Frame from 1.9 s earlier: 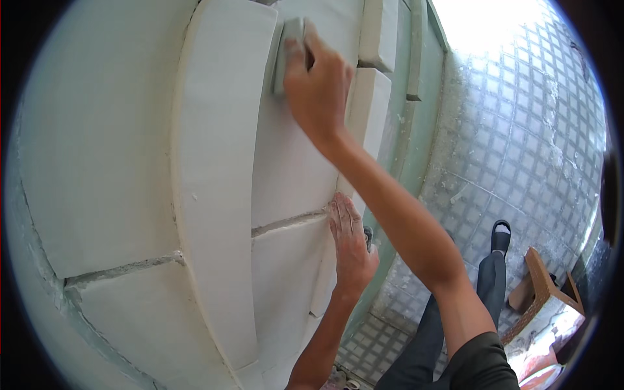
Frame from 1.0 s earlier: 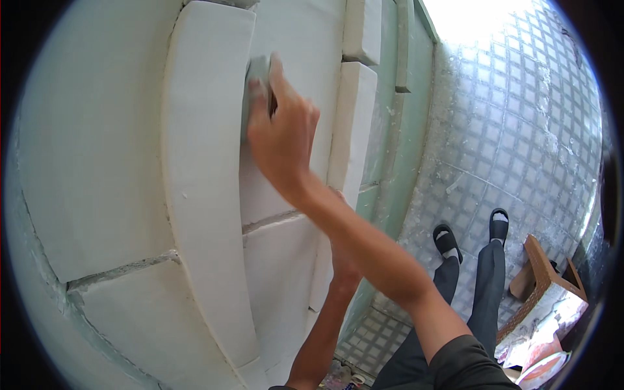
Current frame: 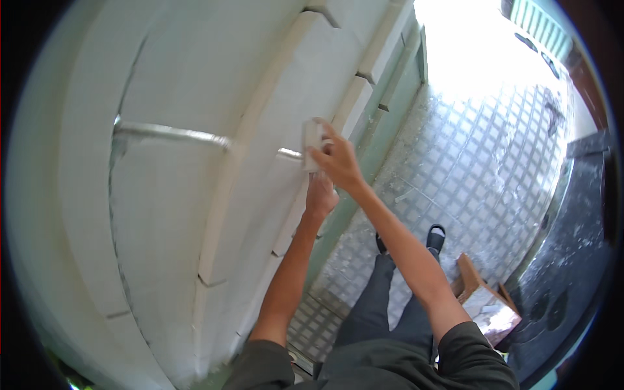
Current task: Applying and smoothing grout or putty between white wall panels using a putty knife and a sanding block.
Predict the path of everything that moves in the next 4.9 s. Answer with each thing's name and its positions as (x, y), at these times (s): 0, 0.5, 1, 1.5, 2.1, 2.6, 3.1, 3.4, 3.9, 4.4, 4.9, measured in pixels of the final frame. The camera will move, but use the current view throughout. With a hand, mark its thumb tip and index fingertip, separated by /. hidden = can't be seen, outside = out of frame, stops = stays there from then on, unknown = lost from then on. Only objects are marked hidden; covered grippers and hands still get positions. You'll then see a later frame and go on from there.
white sanding block: (312, 144) (466, 258) (366, 327) (262, 365) (362, 267) (351, 259) (379, 174) (344, 161) (305, 147) (280, 148) (258, 174)
putty knife: (337, 224) (350, 270) (348, 331) (314, 373) (424, 208) (438, 125) (358, 138) (327, 162) (289, 156) (263, 158) (248, 186)
left hand: (331, 190)/(330, 163) (353, 276)/(350, 264) (368, 340)/(354, 314) (267, 372)/(271, 361) (376, 254)/(380, 247) (366, 245)/(370, 247) (392, 181)/(364, 179) (354, 164)/(316, 183) (313, 153)/(274, 173) (289, 156)/(250, 174) (271, 179)/(237, 200)
right hand: (311, 151)/(316, 120) (464, 265)/(465, 237) (382, 323)/(330, 315) (347, 376)/(356, 369) (414, 205)/(398, 217) (438, 129)/(429, 134) (379, 136)/(367, 130) (352, 150)/(336, 153) (314, 140)/(291, 147) (288, 144)/(266, 150) (269, 169)/(255, 174)

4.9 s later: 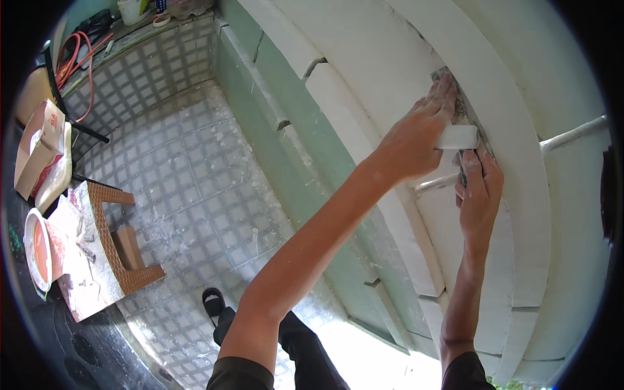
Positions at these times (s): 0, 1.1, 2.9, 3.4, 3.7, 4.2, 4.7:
white sanding block: (456, 137) (445, 128) (431, 109) (471, 216) (475, 205) (458, 145) (447, 113)
putty knife: (460, 117) (440, 104) (426, 86) (473, 183) (477, 177) (458, 121) (440, 88)
left hand: (435, 142)/(448, 90) (421, 135)/(431, 78) (412, 113)/(418, 58) (446, 211)/(470, 156) (452, 204)/(471, 146) (441, 153)/(451, 94) (423, 126)/(433, 72)
right hand: (466, 158)/(461, 134) (447, 139)/(438, 149) (437, 117)/(429, 115) (471, 229)/(477, 198) (476, 220)/(476, 195) (466, 167)/(455, 167) (445, 123)/(435, 131)

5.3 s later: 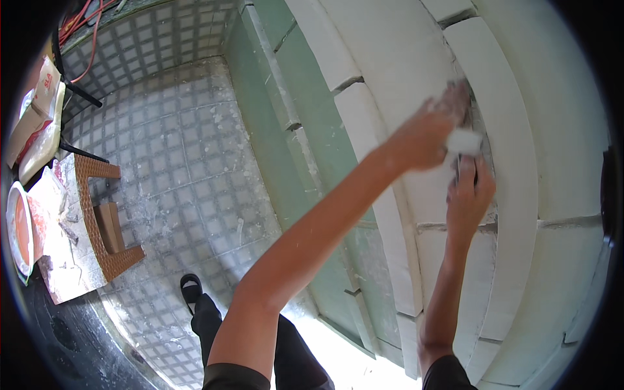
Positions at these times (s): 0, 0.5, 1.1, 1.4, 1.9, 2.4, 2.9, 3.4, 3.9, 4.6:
white sanding block: (463, 142) (460, 134) (456, 128) (450, 119) (438, 71) (437, 181) (463, 266) (472, 208) (453, 203) (469, 198)
putty knife: (466, 121) (461, 112) (457, 105) (450, 98) (439, 53) (443, 161) (473, 242) (479, 187) (462, 182) (477, 177)
left hand: (435, 141)/(458, 94) (433, 133)/(453, 88) (432, 131)/(454, 85) (427, 113)/(446, 65) (417, 78)/(431, 38) (414, 177)/(450, 128) (441, 253)/(480, 218) (452, 199)/(480, 152) (432, 196)/(467, 149) (451, 191)/(477, 144)
right hand: (464, 161)/(453, 163) (461, 149)/(452, 147) (459, 140)/(447, 144) (454, 134)/(442, 141) (439, 88)/(431, 87) (440, 198)/(444, 172) (463, 282)/(475, 252) (474, 229)/(480, 198) (457, 224)/(465, 194) (472, 219)/(477, 191)

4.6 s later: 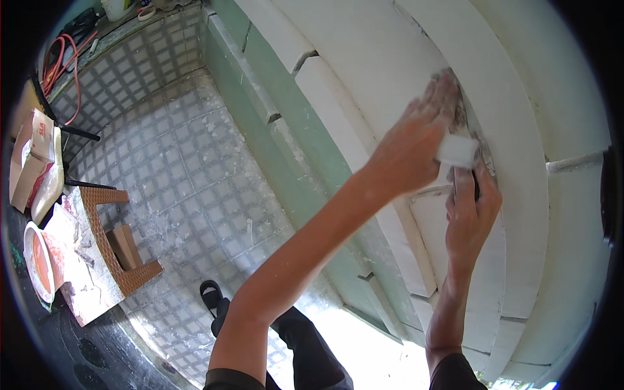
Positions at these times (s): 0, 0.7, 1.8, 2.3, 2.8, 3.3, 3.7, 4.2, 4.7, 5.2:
white sanding block: (457, 151) (458, 195) (449, 133) (452, 128) (333, 242) (167, 359) outside (382, 331) (331, 282) (312, 197)
putty knife: (460, 124) (465, 166) (442, 106) (443, 107) (340, 220) (160, 330) (83, 333) (287, 257) (228, 83) (276, 107)
left hand: (436, 147)/(450, 85) (431, 182)/(461, 128) (428, 131)/(429, 65) (434, 127)/(432, 67) (329, 243)/(325, 196) (191, 387)/(201, 354) outside/(148, 382) (238, 378)/(251, 301) (191, 73)/(244, 60) (264, 82)/(312, 105)
right hand: (464, 174)/(465, 141) (457, 213)/(466, 177) (440, 149)/(439, 127) (442, 138)/(430, 145) (347, 257)/(354, 228) (193, 377)/(191, 360) unknown

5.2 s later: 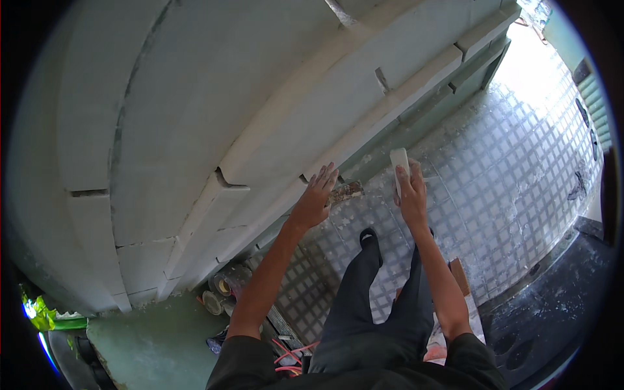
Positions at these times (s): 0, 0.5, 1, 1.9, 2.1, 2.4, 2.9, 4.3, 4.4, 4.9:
white sanding block: (400, 168) (372, 85) (333, 100) (362, 69) (305, 120) (306, 117) (292, 131) (300, 126) (361, 67) (297, 132)
putty knife: (342, 192) (324, 201) (323, 197) (326, 199) (328, 197) (327, 199) (325, 198) (330, 198) (332, 197) (328, 200)
left hand: (325, 203)/(336, 169) (312, 205)/(326, 176) (308, 201)/(319, 170) (311, 202)/(324, 174) (312, 202)/(325, 177) (315, 205)/(324, 183) (313, 204)/(321, 187) (315, 200)/(322, 192) stops
right hand: (398, 172)/(395, 167) (371, 95)/(386, 71) (328, 112)/(324, 96) (352, 97)/(359, 69) (324, 128)/(318, 111) (310, 138)/(303, 122) (307, 142)/(295, 127) (313, 133)/(299, 121) (342, 101)/(346, 74) (317, 135)/(304, 121)

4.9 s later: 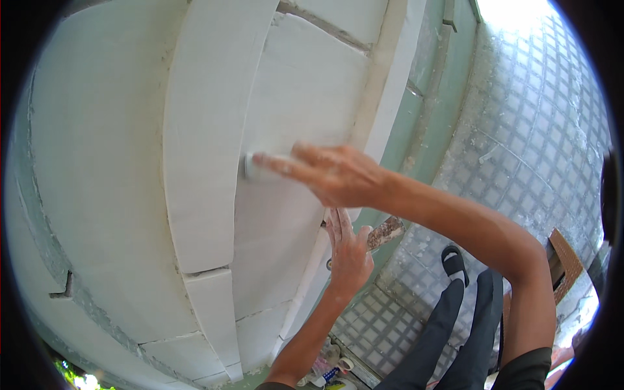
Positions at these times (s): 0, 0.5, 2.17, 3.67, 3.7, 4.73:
white sanding block: (263, 166) (261, 132) (264, 166) (286, 91) (275, 132) (480, 289)
putty knife: (378, 236) (339, 259) (384, 222) (394, 213) (392, 213) (411, 227)
left hand: (360, 244)/(363, 233) (373, 243)/(373, 215) (373, 228)/(371, 203) (376, 228)/(380, 219) (375, 228)/(379, 219) (414, 245)/(412, 236)
right hand: (304, 156)/(256, 144) (292, 206)/(248, 191) (294, 184)/(247, 169) (308, 119)/(274, 89) (298, 141)/(257, 119) (476, 312)/(485, 272)

